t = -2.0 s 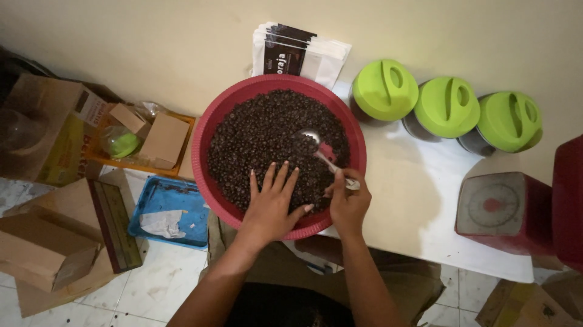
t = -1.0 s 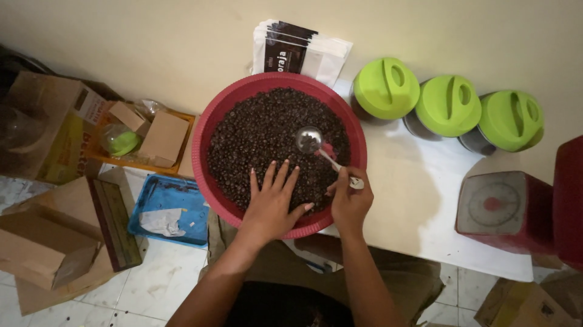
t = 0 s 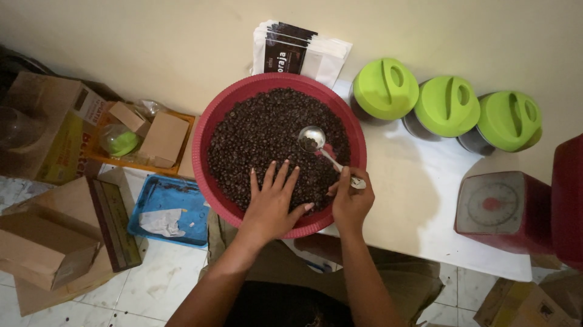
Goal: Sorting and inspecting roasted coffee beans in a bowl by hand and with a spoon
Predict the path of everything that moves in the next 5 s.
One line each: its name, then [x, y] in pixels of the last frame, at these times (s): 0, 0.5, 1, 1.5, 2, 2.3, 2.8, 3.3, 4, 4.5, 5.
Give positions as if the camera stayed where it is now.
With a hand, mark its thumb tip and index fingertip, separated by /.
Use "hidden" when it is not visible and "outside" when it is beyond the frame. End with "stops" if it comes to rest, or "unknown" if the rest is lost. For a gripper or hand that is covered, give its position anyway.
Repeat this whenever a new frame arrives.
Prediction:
metal spoon: [328, 156] [327, 158] [317, 169] [313, 174] [310, 175] [311, 175] [313, 173] [355, 173] outside outside [362, 169]
left hand: [310, 205]/[297, 170] [310, 205]/[297, 170] [302, 193]/[286, 161] [306, 197]/[287, 163] [307, 200]/[292, 165] [308, 200]/[293, 165] [306, 199]/[285, 161] [326, 200]/[309, 163] [360, 206]/[350, 167] [334, 198]/[321, 161] [304, 194]/[280, 164]
right hand: [347, 169]/[343, 171] [349, 170]/[344, 172] [341, 175]/[336, 178] [335, 179]/[331, 182] [331, 180]/[328, 184] [331, 180]/[327, 184] [334, 179]/[330, 181] [379, 186]/[374, 188] outside outside [376, 188]/[372, 184]

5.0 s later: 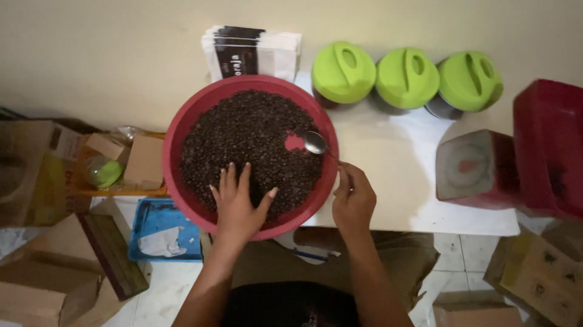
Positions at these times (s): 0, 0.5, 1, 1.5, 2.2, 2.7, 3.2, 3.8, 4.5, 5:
metal spoon: [330, 155] [287, 164] [288, 161] [291, 159] [289, 160] [291, 159] [292, 157] stops
right hand: [346, 172]/[343, 168] [302, 159]/[295, 167] [310, 162]/[308, 166] stops

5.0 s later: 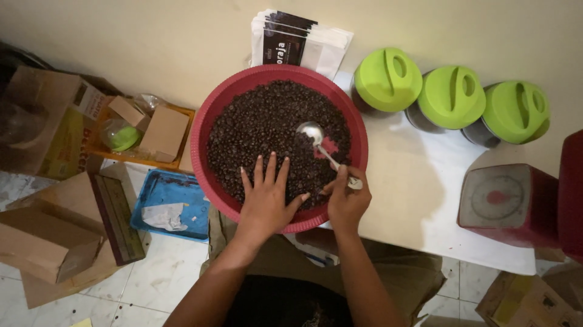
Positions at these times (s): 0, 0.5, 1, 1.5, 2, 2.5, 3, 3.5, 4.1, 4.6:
metal spoon: [326, 154] [324, 157] [318, 166] [312, 168] [307, 171] [307, 171] [307, 171] [307, 170] [336, 169] [460, 191]
left hand: [307, 196]/[286, 161] [307, 197]/[286, 160] [304, 191]/[280, 155] [304, 194]/[286, 157] [306, 195]/[287, 157] [307, 196]/[292, 160] [307, 196]/[286, 156] [305, 197]/[284, 156] [314, 192]/[293, 155] [354, 199]/[337, 161]
right hand: [341, 168]/[338, 169] [343, 167]/[339, 169] [346, 173]/[337, 176] [335, 177]/[330, 180] [329, 180]/[324, 182] [329, 181]/[324, 183] [328, 180]/[324, 182] [330, 180]/[325, 182] [362, 180]/[355, 182] [495, 219]/[479, 224]

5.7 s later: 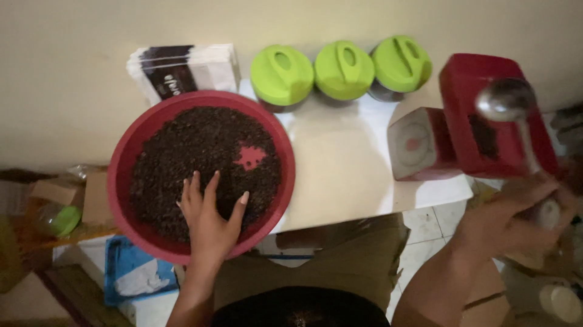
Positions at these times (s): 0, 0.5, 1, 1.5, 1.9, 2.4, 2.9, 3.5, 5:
metal spoon: [525, 141] [279, 166] [239, 147] [231, 160] [230, 163] [228, 177] [222, 168] [237, 154] [238, 177]
left hand: [244, 198]/[218, 173] [222, 204]/[188, 185] [231, 207]/[200, 185] [229, 206]/[200, 184] [228, 208]/[199, 185] [215, 204]/[176, 185] [222, 206]/[188, 187] [225, 206]/[196, 187] [235, 210]/[194, 181]
right hand: [548, 183]/[541, 182] [307, 177]/[301, 177] [265, 154]/[261, 156] [253, 167]/[248, 168] [251, 170]/[249, 170] [257, 176]/[253, 181] [242, 173]/[239, 172] [258, 165]/[253, 163] [257, 164]/[256, 174]

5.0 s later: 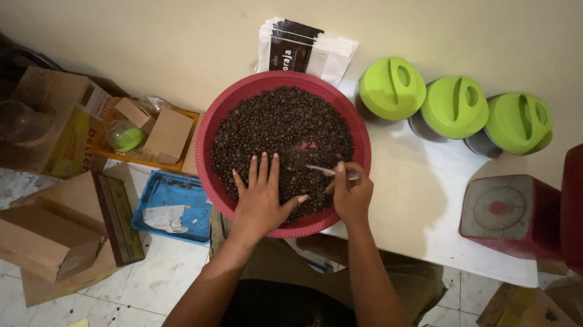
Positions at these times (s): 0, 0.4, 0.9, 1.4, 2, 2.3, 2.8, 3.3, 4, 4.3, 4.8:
metal spoon: [316, 168] [321, 163] [322, 162] [322, 161] [324, 159] [324, 157] [323, 158] [326, 154] [324, 156] [326, 154] [315, 162]
right hand: [341, 164]/[333, 173] [346, 165]/[340, 171] [349, 164]/[341, 170] [346, 163]/[339, 170] [349, 164]/[342, 169] [352, 164]/[343, 170] [350, 163]/[342, 170] [351, 163]/[342, 169] [350, 163]/[341, 169] [351, 163]/[343, 167] [345, 168]/[337, 173]

